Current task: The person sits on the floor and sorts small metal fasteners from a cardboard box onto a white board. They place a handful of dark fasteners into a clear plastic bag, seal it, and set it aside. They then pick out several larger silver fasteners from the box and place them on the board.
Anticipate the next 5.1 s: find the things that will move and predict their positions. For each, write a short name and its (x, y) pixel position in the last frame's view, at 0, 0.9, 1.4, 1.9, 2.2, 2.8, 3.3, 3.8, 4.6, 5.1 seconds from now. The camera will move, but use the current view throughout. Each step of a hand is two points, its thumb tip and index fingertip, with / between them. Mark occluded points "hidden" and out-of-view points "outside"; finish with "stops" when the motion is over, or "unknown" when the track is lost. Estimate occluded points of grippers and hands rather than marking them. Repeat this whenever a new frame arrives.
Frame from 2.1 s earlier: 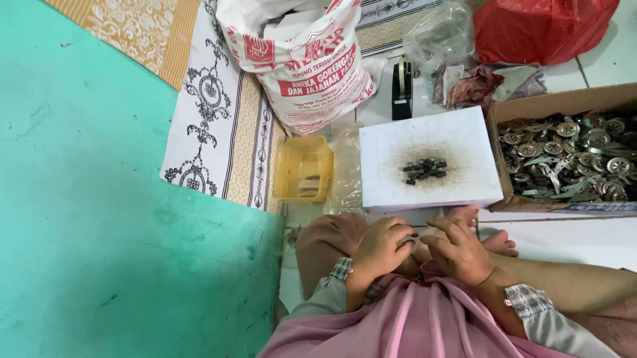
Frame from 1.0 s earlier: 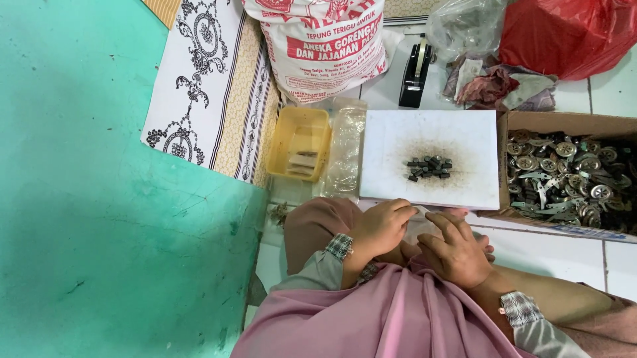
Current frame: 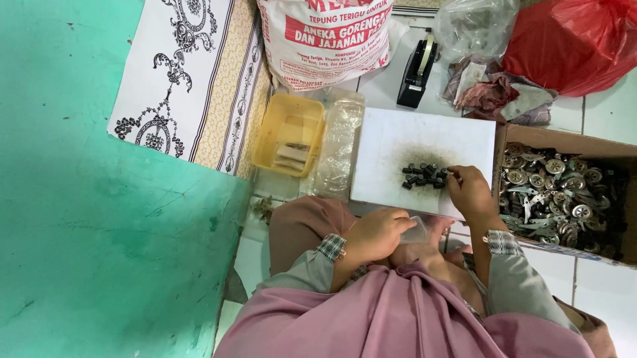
small clear plastic bag: (414, 231) (412, 225) (410, 232) (410, 237) (406, 235) (403, 234) (401, 232) (405, 227) stops
left hand: (404, 226)/(412, 227) (402, 221)/(412, 216) (402, 227)/(414, 222) (398, 229)/(410, 223) (394, 229)/(407, 222) (393, 226)/(406, 219) (388, 225)/(400, 218) stops
right hand: (452, 176)/(452, 169) (441, 179)/(444, 171) (415, 230)/(411, 223) (447, 192)/(447, 180) (438, 191)/(443, 180) (434, 201)/(440, 195) (431, 200)/(431, 194) (437, 181)/(443, 171) (415, 213)/(415, 205) (423, 194)/(422, 187)

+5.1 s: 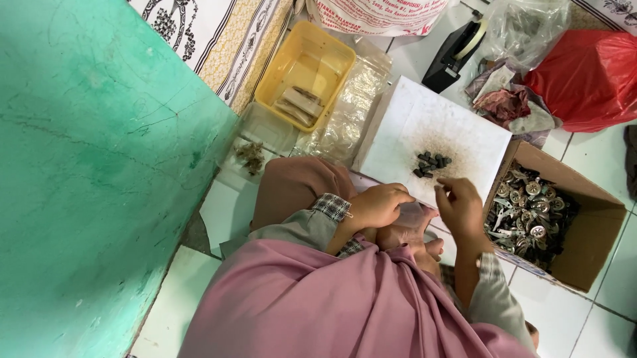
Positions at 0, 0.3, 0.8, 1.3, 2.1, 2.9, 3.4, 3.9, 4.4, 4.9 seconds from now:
right hand: (437, 187)/(439, 180) (433, 170)/(435, 161) (426, 174)/(432, 167) (426, 170)/(430, 166) (444, 171)/(443, 168) (433, 171)/(438, 171) (442, 177)/(446, 178) (405, 212)/(408, 203) (434, 182)/(438, 176) (440, 166)/(443, 151)

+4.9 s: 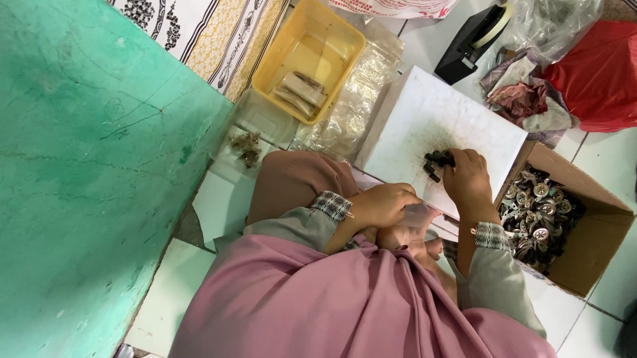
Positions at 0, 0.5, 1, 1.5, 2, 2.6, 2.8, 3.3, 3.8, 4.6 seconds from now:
small clear plastic bag: (417, 218) (417, 218) (417, 219) (415, 218) (407, 224) (414, 221) (415, 220) (416, 222) (462, 259) (501, 240)
left hand: (403, 208)/(418, 204) (402, 209)/(417, 204) (402, 210)/(418, 205) (402, 208)/(415, 204) (399, 212)/(413, 207) (398, 212)/(413, 209) (400, 212)/(415, 208) (400, 213)/(417, 208) (448, 243)/(478, 241) (486, 213)/(511, 222)
right hand: (448, 168)/(453, 152) (450, 167)/(456, 157) (451, 172)/(457, 165) (453, 191)/(466, 186) (420, 218)/(417, 212) (450, 165)/(451, 155) (449, 165)/(451, 155) (448, 165)/(451, 154) (444, 162)/(446, 155) (471, 164)/(469, 163)

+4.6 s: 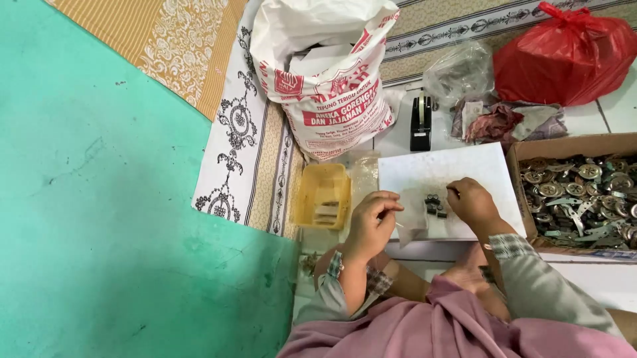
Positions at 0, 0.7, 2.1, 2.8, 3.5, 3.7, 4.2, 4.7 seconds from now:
small clear plastic bag: (411, 219) (414, 208) (393, 202) (411, 212) (403, 217) (405, 219) (408, 221) (402, 207)
left hand: (389, 208)/(401, 205) (393, 201)/(404, 187) (375, 195)/(388, 178) (390, 207)/(400, 189) (387, 213)/(395, 195) (391, 215)/(399, 196) (398, 213)/(406, 195) (383, 198)/(392, 182)
right hand: (451, 188)/(452, 188) (438, 184)/(430, 181) (436, 171)/(439, 164) (452, 182)/(449, 176) (439, 214)/(440, 207) (438, 217)/(440, 210) (419, 206)/(416, 195) (449, 193)/(448, 188)

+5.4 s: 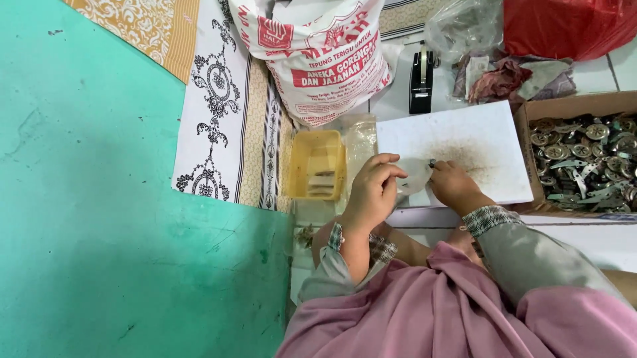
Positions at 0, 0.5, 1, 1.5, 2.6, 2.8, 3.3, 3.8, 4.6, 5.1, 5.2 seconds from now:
small clear plastic bag: (412, 179) (401, 200) (398, 198) (398, 202) (404, 178) (397, 179) (400, 185) (406, 192) (406, 190) (413, 194) (421, 194)
handful of small dark fasteners: (432, 164) (432, 164) (432, 164) (432, 164) (416, 181) (414, 183) (416, 183) (414, 184) (411, 184) (411, 186) (411, 190)
left hand: (388, 175)/(402, 175) (383, 197)/(394, 182) (383, 202)/(390, 184) (384, 204)/(391, 185) (385, 174)/(399, 159) (380, 177)/(391, 161) (388, 188)/(396, 170) (391, 196)/(400, 178) (390, 193)/(398, 174) (398, 194)/(414, 178) (397, 195)/(412, 190)
right hand: (431, 178)/(432, 178) (434, 183)/(433, 179) (439, 187)/(442, 187) (434, 181)/(433, 175) (434, 165)/(431, 158) (432, 168)/(428, 158) (441, 171)/(442, 164) (449, 167)/(447, 159) (443, 162)/(448, 155) (420, 200)/(417, 192) (434, 205)/(435, 193)

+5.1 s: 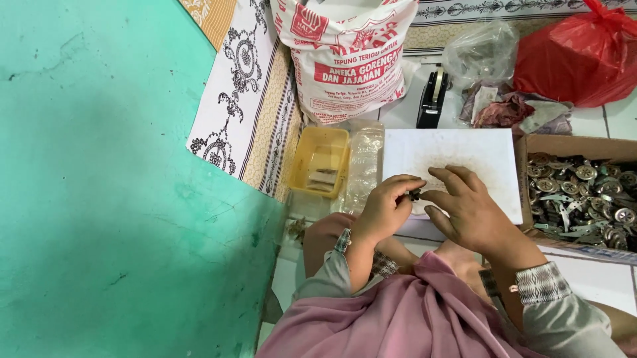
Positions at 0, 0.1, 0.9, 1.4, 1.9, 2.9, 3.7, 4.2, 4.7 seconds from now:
small clear plastic bag: (422, 198) (428, 199) (477, 273) (488, 184) (462, 177) (453, 191) stops
handful of small dark fasteners: (414, 195) (414, 198) (443, 202) (463, 205) (457, 146) (450, 155) stops
left hand: (407, 196)/(425, 183) (407, 196)/(422, 193) (464, 275)/(454, 271) (477, 158)/(490, 140) (445, 204)/(449, 205) (449, 186)/(452, 169) (439, 177)/(441, 161) (429, 184)/(437, 176) (436, 216)/(441, 212)
right hand: (427, 204)/(425, 197) (438, 212)/(440, 202) (500, 271)/(509, 269) (527, 158)/(532, 142) (482, 207)/(479, 205) (455, 187)/(452, 170) (459, 184)/(462, 171) (453, 186)/(456, 177) (461, 180)/(460, 176)

